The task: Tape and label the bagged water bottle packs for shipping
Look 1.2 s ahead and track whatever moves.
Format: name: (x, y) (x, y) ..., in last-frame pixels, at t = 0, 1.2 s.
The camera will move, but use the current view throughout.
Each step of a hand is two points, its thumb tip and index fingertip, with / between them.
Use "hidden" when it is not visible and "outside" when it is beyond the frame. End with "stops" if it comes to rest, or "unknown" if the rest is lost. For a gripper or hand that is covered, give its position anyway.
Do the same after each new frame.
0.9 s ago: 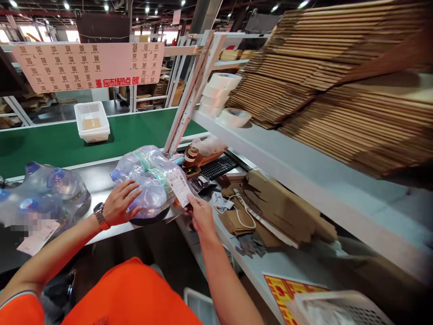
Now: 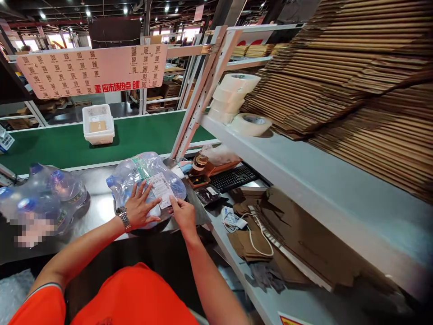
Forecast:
right hand: (169, 195)/(167, 205) (172, 195)/(176, 210)

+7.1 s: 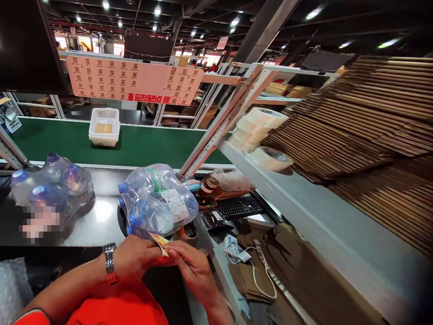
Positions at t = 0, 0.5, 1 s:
red and yellow sticker sheet: (160, 247) (164, 258) (133, 244)
single red warning sticker: hidden (176, 241) (180, 160)
left hand: (160, 263)/(159, 260) (156, 257)/(160, 256) (114, 253)/(120, 243)
right hand: (170, 251)/(160, 247) (181, 236)/(177, 242) (181, 162)/(179, 164)

